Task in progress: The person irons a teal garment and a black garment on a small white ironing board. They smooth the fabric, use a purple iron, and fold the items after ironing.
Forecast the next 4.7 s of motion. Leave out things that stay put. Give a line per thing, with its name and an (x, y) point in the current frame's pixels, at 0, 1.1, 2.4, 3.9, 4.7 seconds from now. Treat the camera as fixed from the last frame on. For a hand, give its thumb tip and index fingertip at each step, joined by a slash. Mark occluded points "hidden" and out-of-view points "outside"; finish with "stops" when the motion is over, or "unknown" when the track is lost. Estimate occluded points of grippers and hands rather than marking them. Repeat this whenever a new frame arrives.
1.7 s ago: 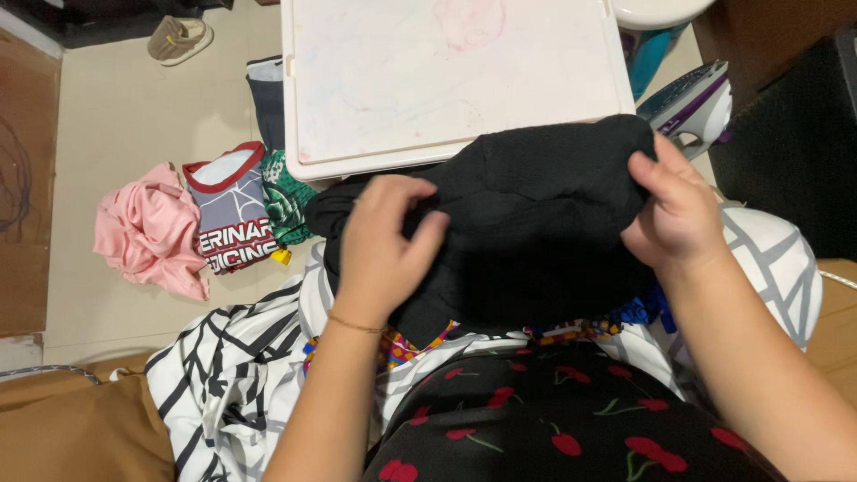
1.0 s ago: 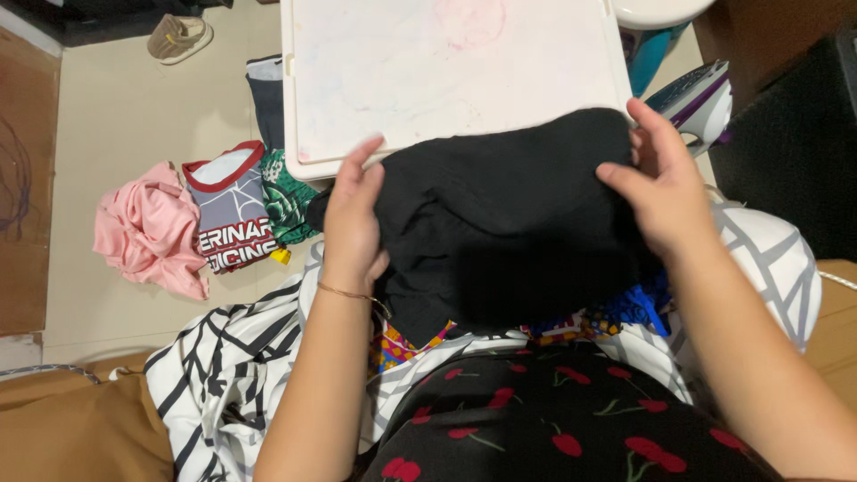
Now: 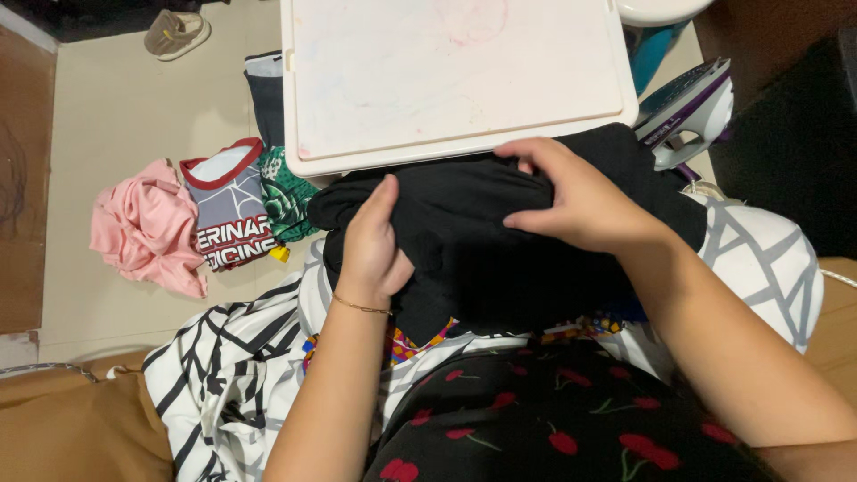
black buttoned garment: (498, 241) (489, 239) (477, 216) outside outside
left hand: (390, 184)/(423, 172) (364, 195)/(382, 164) (419, 245)/(400, 167) outside (398, 27)/outside
right hand: (516, 218)/(504, 157) (580, 198)/(579, 133) (672, 130)/(675, 118) outside outside

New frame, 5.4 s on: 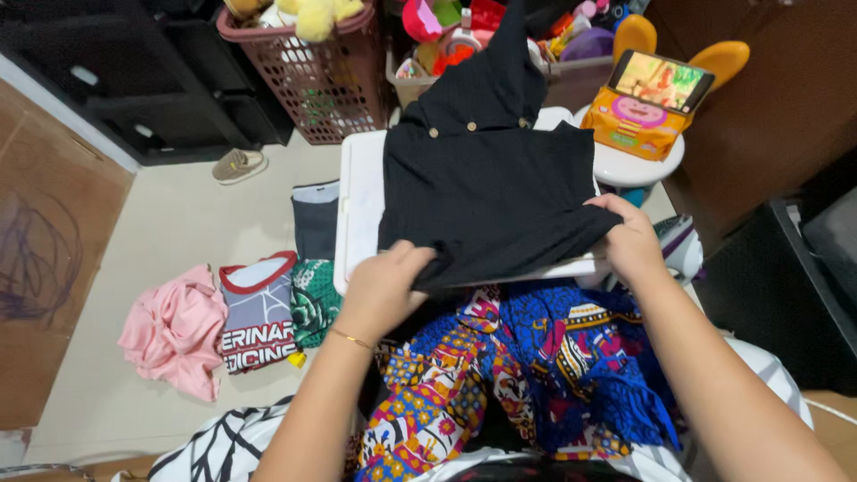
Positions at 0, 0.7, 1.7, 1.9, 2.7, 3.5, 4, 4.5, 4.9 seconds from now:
black buttoned garment: (485, 187) (475, 144) (467, 223) (468, 226) (474, 229) (478, 218) (473, 209) (449, 209) (457, 209)
left hand: (418, 292)/(428, 258) (373, 155)/(399, 143) (374, 375)/(366, 354) (352, 287)/(351, 283) (448, 285)/(463, 261) (449, 229)/(438, 216) (311, 198)/(312, 198) (305, 252)/(294, 245) (299, 253)/(295, 238)
right hand: (594, 214)/(583, 207) (593, 124)/(540, 131) (627, 285)/(595, 263) (612, 245)/(613, 222) (609, 264)/(625, 265) (558, 271)/(554, 238) (652, 192)/(651, 160) (591, 258)/(592, 211) (666, 185)/(671, 165)

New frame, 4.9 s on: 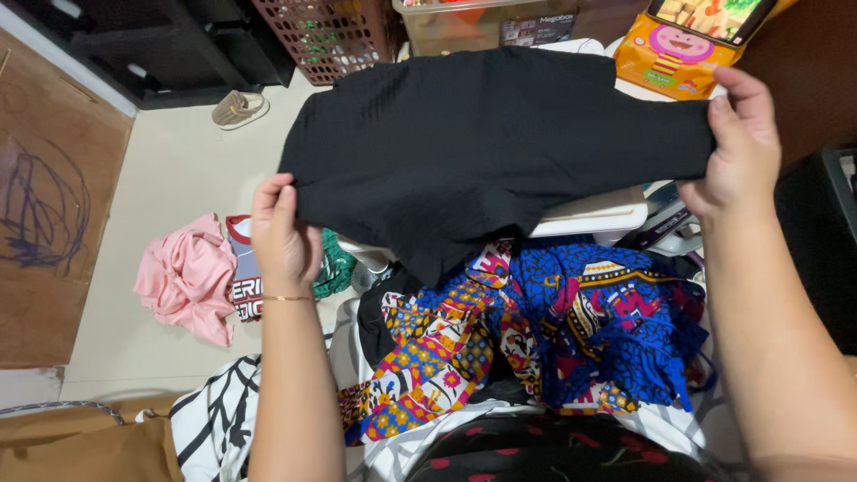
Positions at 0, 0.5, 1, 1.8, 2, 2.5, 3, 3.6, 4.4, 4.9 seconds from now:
black buttoned garment: (469, 141) (479, 141) (472, 89) (494, 166) (492, 162) (508, 156) (510, 159) (500, 160) (476, 159) (485, 151)
left hand: (299, 188)/(294, 172) (326, 201)/(329, 184) (356, 90)/(309, 39) (395, 290)/(401, 254) (377, 252)/(380, 228) (489, 214)/(485, 199) (462, 135)/(462, 113) (364, 168)/(376, 145) (281, 159)/(277, 147) (373, 113)/(370, 111)
right hand: (711, 108)/(720, 84) (659, 201)/(668, 143) (686, 40)/(696, 19) (668, 249)/(661, 239) (616, 169)/(630, 141) (510, 195)/(517, 152) (510, 196)/(513, 154) (550, 198)/(550, 148) (499, 183)/(498, 139) (501, 183)/(499, 138)

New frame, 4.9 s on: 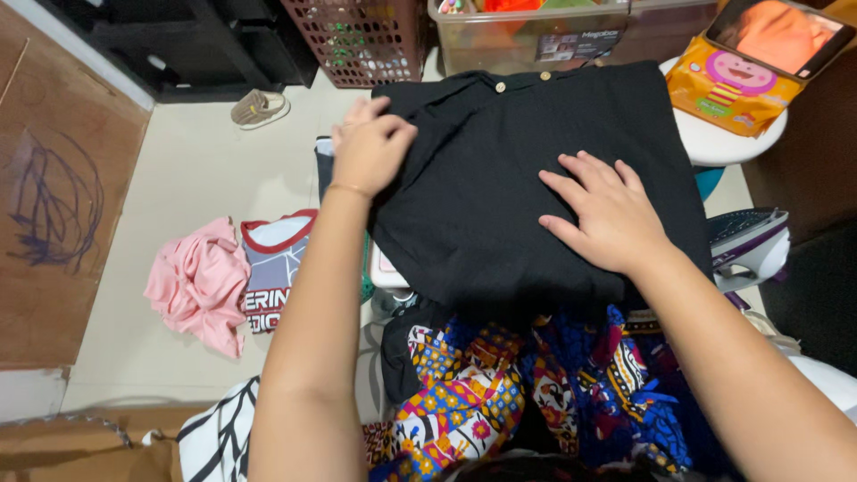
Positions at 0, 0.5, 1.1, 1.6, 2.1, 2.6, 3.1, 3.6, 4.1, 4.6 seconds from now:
black buttoned garment: (522, 181) (518, 185) (522, 177) (521, 185) (536, 193) (532, 208) (516, 195) (515, 175) (525, 181) (523, 187)
left hand: (408, 136)/(404, 133) (328, 116)/(312, 113) (407, 155)/(393, 116) (360, 145)/(344, 112) (407, 267)/(412, 254) (392, 295)/(389, 290) (402, 247)/(379, 211) (367, 178)/(357, 158) (430, 253)/(449, 235) (421, 278)/(418, 276)
right hand: (546, 224)/(546, 175) (544, 222)/(545, 174) (570, 220)/(587, 154) (577, 217)/(588, 157) (556, 305)/(559, 297) (560, 347)/(560, 339) (606, 246)/(606, 202) (578, 204)/(580, 156) (592, 270)/(602, 224) (646, 283)/(639, 279)

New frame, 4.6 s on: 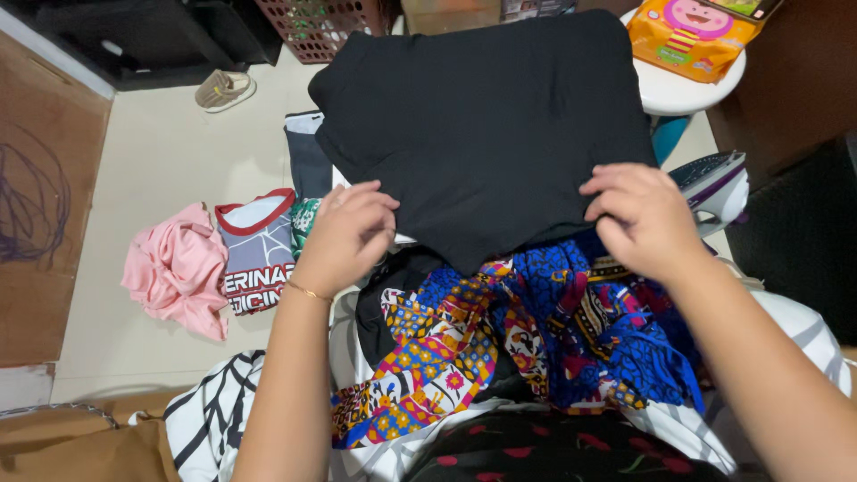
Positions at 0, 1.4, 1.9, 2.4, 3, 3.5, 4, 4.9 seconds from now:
black buttoned garment: (482, 134) (478, 132) (483, 108) (484, 99) (484, 99) (501, 96) (468, 137) (439, 140)
purple and white iron: (712, 189) (712, 189) (712, 189) (697, 183) (689, 191) (741, 155) (524, 123) (467, 165)
left hand: (388, 232)/(385, 231) (425, 178)/(363, 140) (608, 169)/(605, 119) (676, 182)/(672, 123) (678, 183)/(672, 129) (520, 138)/(521, 115) (360, 178)/(356, 148) (346, 167)/(330, 140)
right hand: (606, 220)/(598, 216) (556, 153)/(598, 93) (609, 197)/(636, 144) (725, 200)/(763, 166) (701, 215)/(723, 188) (739, 154)/(778, 123) (532, 130)/(521, 69) (437, 179)/(427, 120)

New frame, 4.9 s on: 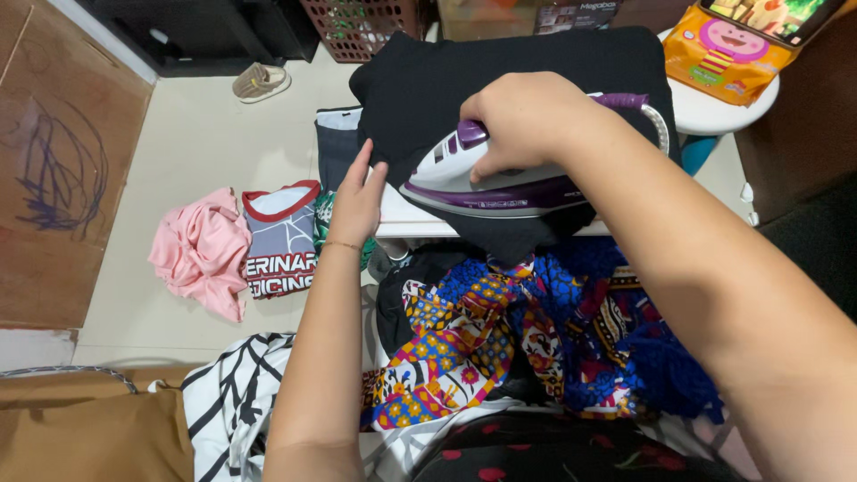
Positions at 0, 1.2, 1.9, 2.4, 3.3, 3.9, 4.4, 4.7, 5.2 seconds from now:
black buttoned garment: (502, 134) (502, 134) (502, 134) (502, 134) (512, 114) (498, 147) (487, 150) stops
purple and white iron: (509, 171) (515, 102) (499, 117) (514, 121) (664, 129) (607, 109) (546, 121) (491, 118) (464, 103)
left hand: (384, 165)/(370, 138) (392, 172)/(350, 126) (387, 177)/(357, 129) (392, 181)/(356, 129) (531, 192)/(506, 135) (535, 231)/(502, 168) (425, 208)/(387, 170) (432, 213)/(363, 174) (431, 213)/(360, 175)
right hand: (480, 182)/(474, 125) (495, 110)/(502, 58) (485, 132)/(473, 79) (489, 133)/(489, 68) (628, 135)/(643, 73) (575, 114)/(588, 26) (512, 127)/(520, 64) (473, 136)/(468, 73) (437, 113)/(439, 47)

